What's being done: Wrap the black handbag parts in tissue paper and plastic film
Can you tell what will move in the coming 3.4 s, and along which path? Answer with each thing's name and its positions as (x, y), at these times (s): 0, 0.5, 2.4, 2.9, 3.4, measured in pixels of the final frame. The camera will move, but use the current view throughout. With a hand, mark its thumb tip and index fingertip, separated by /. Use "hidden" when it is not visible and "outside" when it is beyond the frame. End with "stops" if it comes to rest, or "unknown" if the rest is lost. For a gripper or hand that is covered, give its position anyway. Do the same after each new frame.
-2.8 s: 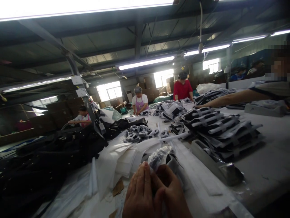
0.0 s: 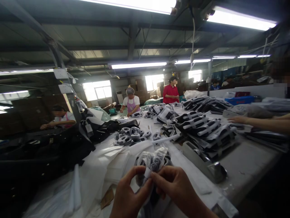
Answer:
black handbag with wrapped handle: (153, 180) (154, 179) (156, 192) (156, 192) (153, 187)
left hand: (152, 178)/(147, 173) (152, 181)/(148, 176) (129, 200)/(133, 197) (116, 197)/(112, 205) (108, 178)/(109, 174)
right hand: (150, 173)/(154, 186) (151, 178)/(158, 188) (166, 192)/(165, 179) unknown

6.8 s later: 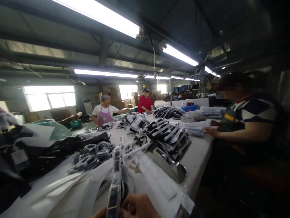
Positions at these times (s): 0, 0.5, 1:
black handbag with wrapped handle: (118, 191) (117, 203) outside

